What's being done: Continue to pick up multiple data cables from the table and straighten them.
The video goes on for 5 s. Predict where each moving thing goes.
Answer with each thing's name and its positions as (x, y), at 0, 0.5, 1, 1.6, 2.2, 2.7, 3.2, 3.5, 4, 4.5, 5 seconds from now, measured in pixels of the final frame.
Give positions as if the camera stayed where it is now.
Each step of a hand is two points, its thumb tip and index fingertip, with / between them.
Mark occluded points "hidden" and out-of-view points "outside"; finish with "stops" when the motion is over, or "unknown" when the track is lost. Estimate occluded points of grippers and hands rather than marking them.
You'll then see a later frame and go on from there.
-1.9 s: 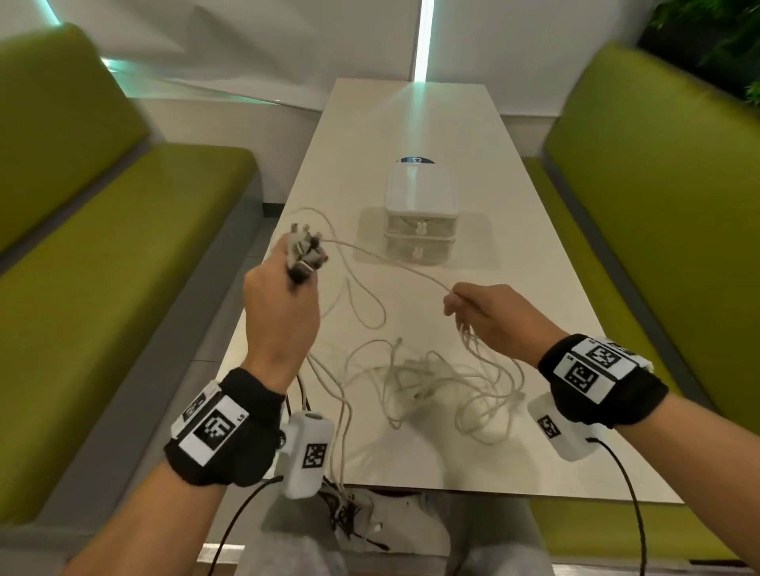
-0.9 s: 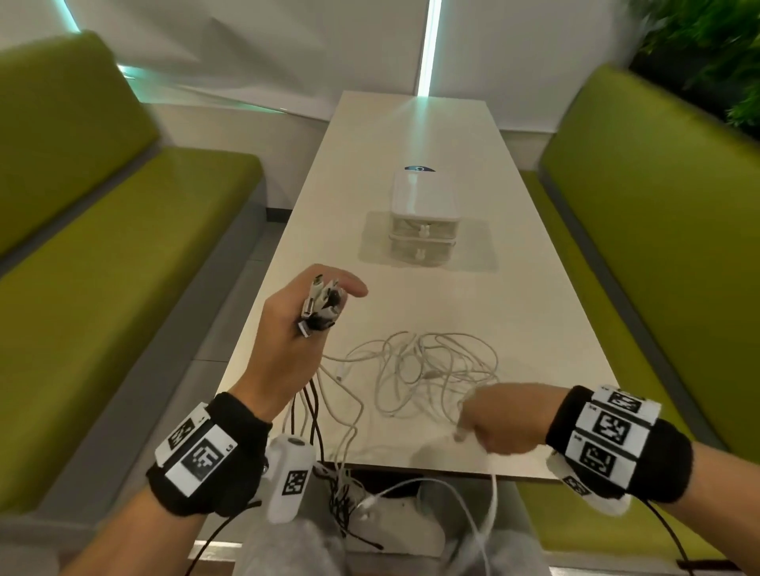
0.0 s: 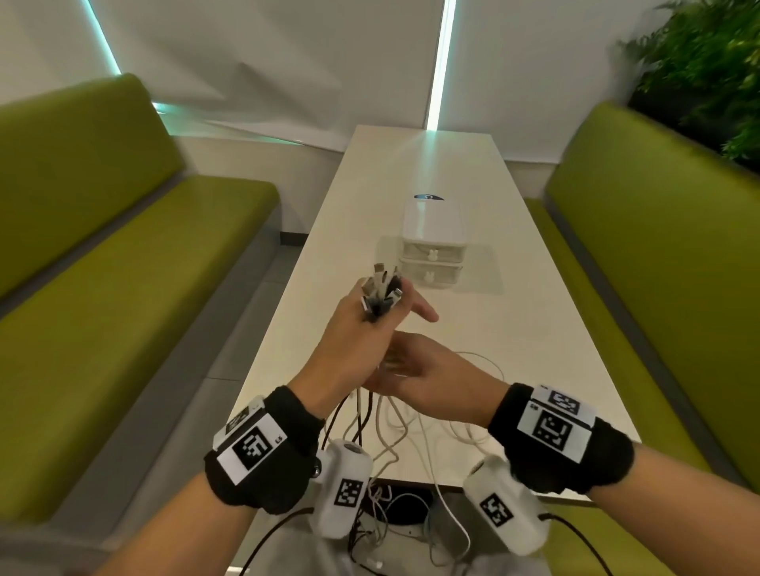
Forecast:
bundle of white and black data cables: (381, 293) (367, 297) (335, 308) (337, 319) (376, 314) (365, 300) (302, 256) (365, 287) (377, 294) (396, 316) (328, 292)
white data cable: (473, 422) (473, 422) (473, 422) (450, 350) (445, 386) (472, 399) (470, 411) (477, 410) (485, 340) (475, 378) (473, 364)
left hand: (413, 279)/(430, 321) (402, 286)/(423, 335) (353, 298)/(363, 333) (351, 312)/(365, 342) (400, 301)/(390, 334) (385, 284)/(403, 314) (344, 222)/(349, 284) (399, 267)/(381, 306) (402, 297)/(394, 303) (403, 313)/(422, 314) (340, 276)/(357, 271)
right hand: (359, 369)/(351, 358) (362, 347)/(362, 370) (352, 371)/(355, 370) (374, 376)/(375, 377) (405, 303)/(407, 308) (413, 321)/(412, 334) (413, 331)/(423, 361) (429, 339)/(462, 352) (450, 245)/(453, 257) (416, 308)/(422, 333) (441, 302)/(452, 331)

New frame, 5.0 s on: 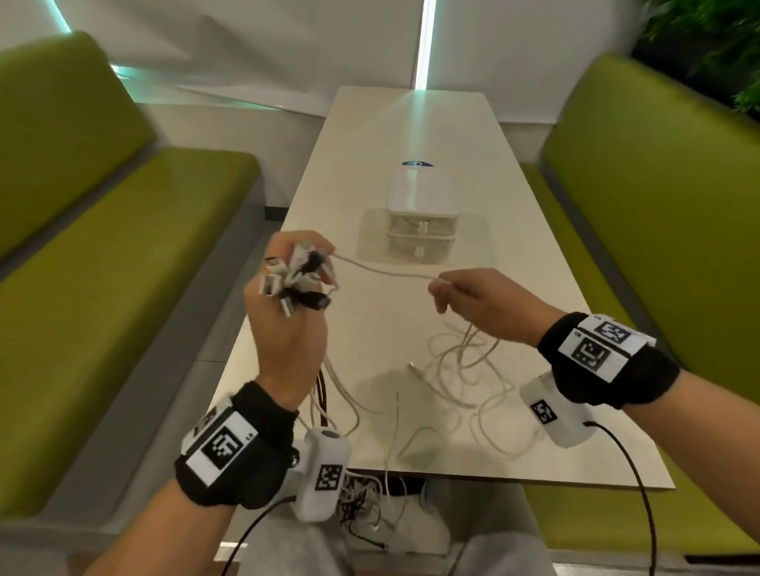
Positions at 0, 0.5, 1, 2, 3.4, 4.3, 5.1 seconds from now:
bundle of white and black data cables: (297, 279) (336, 309) (349, 308) (388, 314) (398, 302) (370, 288) (343, 311)
white data cable: (465, 356) (455, 336) (461, 348) (470, 312) (450, 302) (435, 325) (463, 279)
left hand: (311, 259)/(329, 253) (315, 310)/(336, 331) (352, 297)/(366, 293) (363, 313)/(369, 317) (388, 309)/(403, 283) (373, 273)/(397, 258) (352, 314)/(376, 296)
right hand: (430, 283)/(443, 314) (447, 270)/(444, 293) (457, 264)/(457, 295) (474, 259)/(468, 270) (461, 236)/(445, 234) (443, 267)/(434, 280) (458, 234)/(438, 246)

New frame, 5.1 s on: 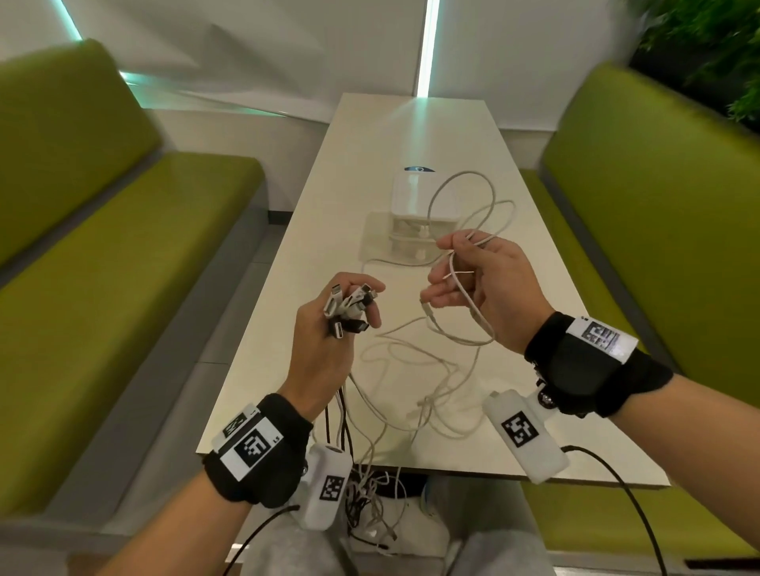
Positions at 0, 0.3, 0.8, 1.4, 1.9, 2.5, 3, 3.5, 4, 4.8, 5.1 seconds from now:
bundle of white and black data cables: (348, 309) (374, 316) (414, 357) (389, 314) (343, 284) (354, 292) (315, 273) (310, 280) (310, 280) (415, 286) (394, 282)
white data cable: (463, 279) (455, 297) (464, 328) (452, 355) (434, 348) (420, 377) (399, 388) (401, 401) (395, 387) (455, 366) (447, 370)
left hand: (357, 312)/(380, 294) (367, 321)/(397, 307) (390, 358)/(428, 337) (362, 324)/(389, 299) (337, 302)/(358, 304) (357, 295)/(378, 304) (334, 273)/(359, 283) (331, 277)/(355, 292) (331, 278)/(355, 293) (405, 301)/(424, 264) (385, 290)/(402, 292)
right hand: (458, 236)/(439, 248) (438, 254)/(418, 265) (442, 274)/(429, 295) (445, 343)/(447, 365) (429, 358)/(400, 350) (446, 361)/(416, 338) (434, 451)/(415, 421) (439, 522)/(443, 533) (441, 438)/(440, 425) (438, 286)/(436, 289) (455, 278)/(456, 291)

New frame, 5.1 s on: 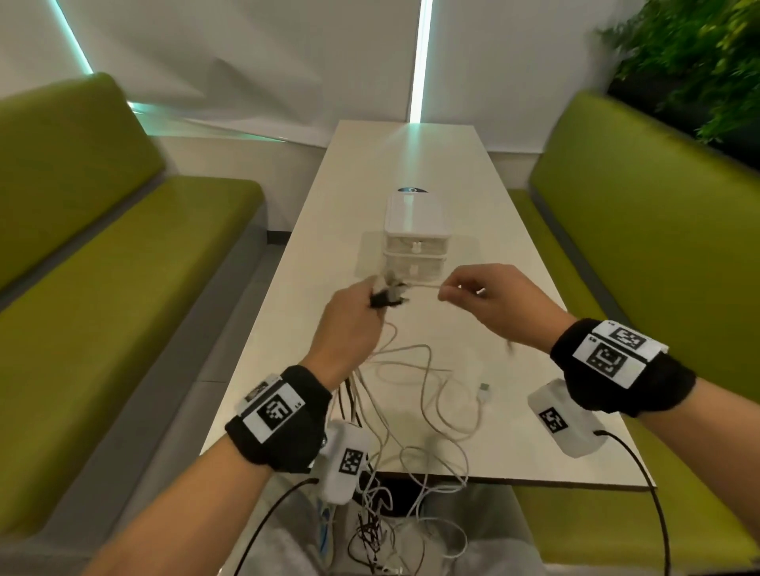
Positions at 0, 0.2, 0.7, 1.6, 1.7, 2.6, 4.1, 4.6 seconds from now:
bundle of white and black data cables: (387, 293) (360, 286) (396, 295) (314, 223) (310, 215) (361, 251) (243, 171) (34, 90)
white data cable: (437, 374) (424, 369) (437, 388) (385, 379) (382, 373) (419, 357) hidden hidden
left hand: (379, 300)/(394, 302) (351, 299)/(375, 303) (386, 304)/(415, 279) (328, 220)/(339, 252) (326, 215)/(339, 240) (358, 273)/(378, 282) (272, 172)/(283, 201) (64, 99)/(83, 120)
right hand: (442, 288)/(444, 300) (475, 268)/(461, 271) (410, 278)/(406, 281) (367, 405)/(370, 416) (375, 458)/(363, 443) (423, 282)/(403, 278) (299, 411)/(344, 424) (151, 362)/(156, 353)

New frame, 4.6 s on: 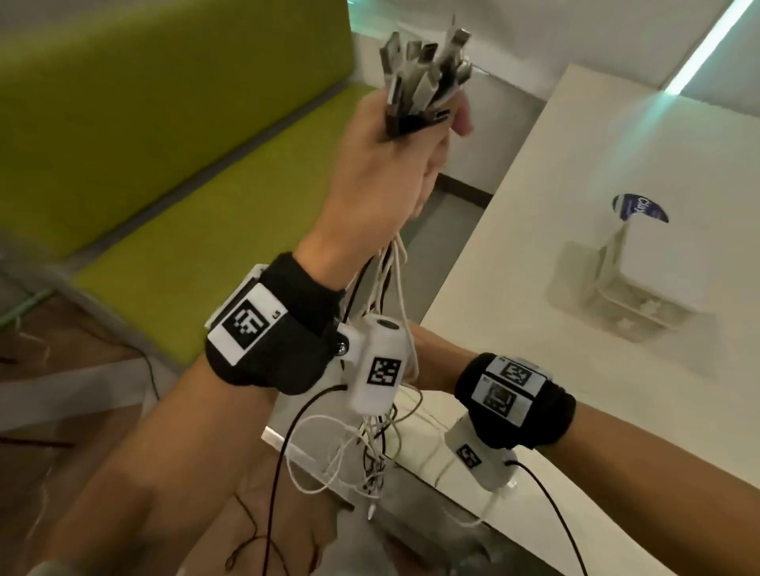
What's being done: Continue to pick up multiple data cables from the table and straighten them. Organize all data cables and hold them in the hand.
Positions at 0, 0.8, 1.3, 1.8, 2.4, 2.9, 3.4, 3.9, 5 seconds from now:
bundle of white and black data cables: (422, 86) outside (254, 88) (282, 130) (280, 151) (302, 168) (391, 167) (499, 194) (730, 204)
left hand: (441, 99)/(457, 138) outside (268, 91)/(295, 96) (295, 109)/(306, 131) (299, 121)/(279, 177) (314, 178)/(314, 175) (432, 177)/(416, 110) (535, 201)/(530, 185) (573, 314)/(532, 304)
right hand: (368, 361)/(367, 346) (303, 210)/(307, 228) (328, 298)/(328, 271) (266, 251)/(283, 277) (257, 272)/(267, 301) (248, 256)/(244, 223) (345, 216)/(344, 220) (434, 210)/(436, 194) (671, 151)/(672, 238)

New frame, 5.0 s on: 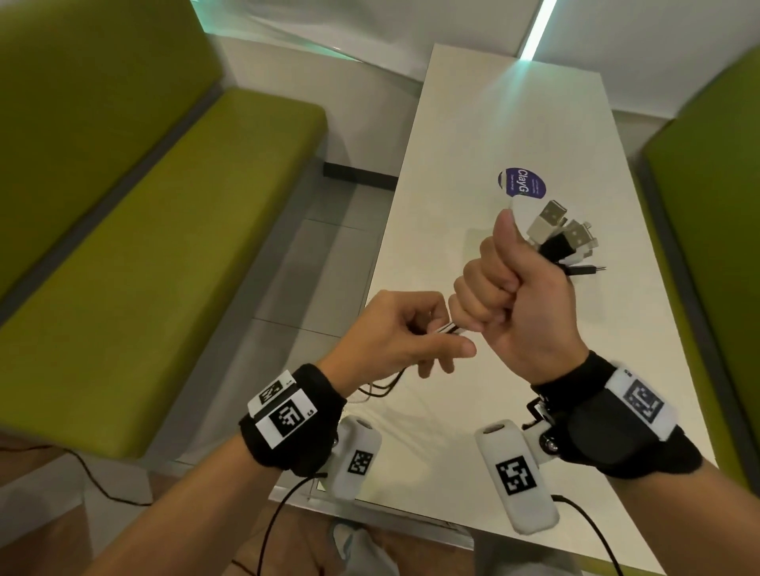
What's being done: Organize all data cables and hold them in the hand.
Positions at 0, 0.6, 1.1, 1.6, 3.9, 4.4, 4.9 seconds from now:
bundle of white and black data cables: (560, 241) (443, 308) hidden hidden hidden hidden (238, 199)
left hand: (469, 349)/(436, 339) (374, 351)/(351, 357) unknown
right hand: (504, 211)/(521, 288) (577, 118)/(610, 214) unknown

